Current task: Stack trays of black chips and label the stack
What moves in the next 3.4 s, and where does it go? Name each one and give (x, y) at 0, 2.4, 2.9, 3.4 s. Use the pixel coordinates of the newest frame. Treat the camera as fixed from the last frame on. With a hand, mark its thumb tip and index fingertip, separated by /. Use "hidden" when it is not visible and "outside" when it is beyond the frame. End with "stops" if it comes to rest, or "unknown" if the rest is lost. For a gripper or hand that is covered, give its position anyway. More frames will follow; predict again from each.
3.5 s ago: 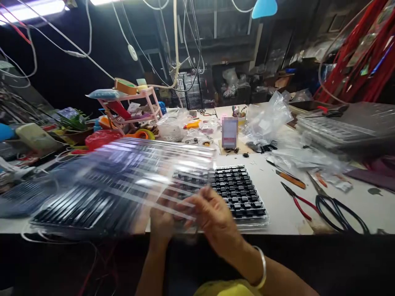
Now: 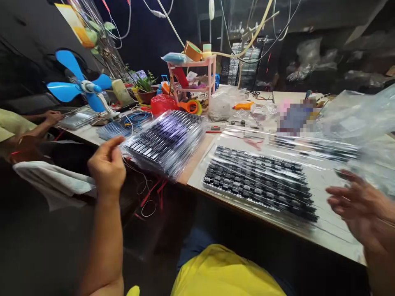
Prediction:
clear ribbed plastic lid: (281, 171) (251, 170) (317, 236) outside
tray of black chips: (256, 183) (246, 174) (294, 228) outside
right hand: (343, 184)/(341, 175) (303, 183)/(305, 173) outside outside

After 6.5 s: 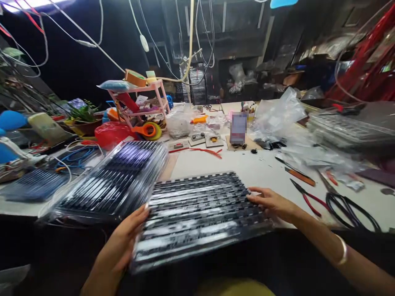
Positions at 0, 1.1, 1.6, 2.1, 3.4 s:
clear ribbed plastic lid: (197, 214) (224, 186) (96, 149) (129, 164) (142, 155)
tray of black chips: (199, 220) (223, 187) (224, 182) stops
left hand: (161, 203)/(166, 199) (183, 187)/(183, 176) (56, 188)/(39, 182) (127, 187)/(123, 176) (183, 206)/(180, 189)
right hand: (246, 194)/(242, 191) (264, 188)/(259, 178) unknown

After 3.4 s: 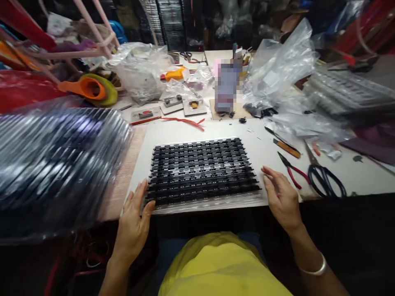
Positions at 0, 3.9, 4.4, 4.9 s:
tray of black chips: (201, 171) (208, 184) (213, 183) (218, 178)
left hand: (152, 202)/(146, 181) (156, 188)/(159, 171) (159, 188)/(155, 176) (142, 179)/(148, 170)

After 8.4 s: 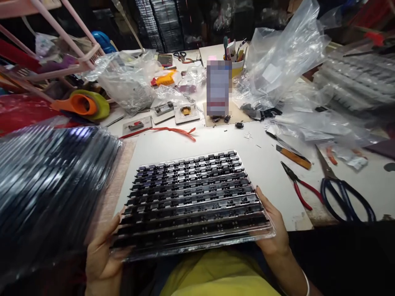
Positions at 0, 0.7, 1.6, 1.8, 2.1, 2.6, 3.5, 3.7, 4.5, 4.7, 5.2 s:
tray of black chips: (190, 200) (194, 197) (196, 200) (194, 200) (194, 201) (190, 194) (188, 188) (187, 187) (193, 183) stops
right hand: (254, 187)/(242, 180) (252, 191)/(245, 188) (264, 194)/(256, 184) (261, 197)/(248, 184) (260, 197)/(247, 184) (255, 192)/(247, 176) (250, 189)/(241, 182) (252, 187)/(241, 180) (259, 187)/(245, 178) (258, 187)/(245, 178) (258, 188)/(248, 178)

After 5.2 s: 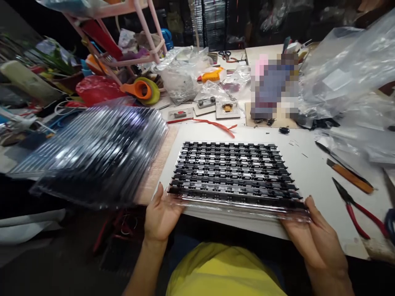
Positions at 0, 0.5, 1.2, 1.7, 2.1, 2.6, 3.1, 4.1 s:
left hand: (166, 184)/(173, 174) (165, 188)/(169, 191) (166, 187)/(173, 183) (168, 187)/(173, 173) (168, 187)/(177, 181) (170, 187)/(180, 186) (167, 185)/(175, 189) (162, 179)/(173, 179)
right hand: (305, 195)/(294, 182) (306, 201)/(292, 188) (304, 198)/(294, 186) (305, 197)/(298, 188) (307, 198)/(299, 189) (308, 202)/(296, 194) (307, 204)/(295, 201) (318, 204)/(292, 201)

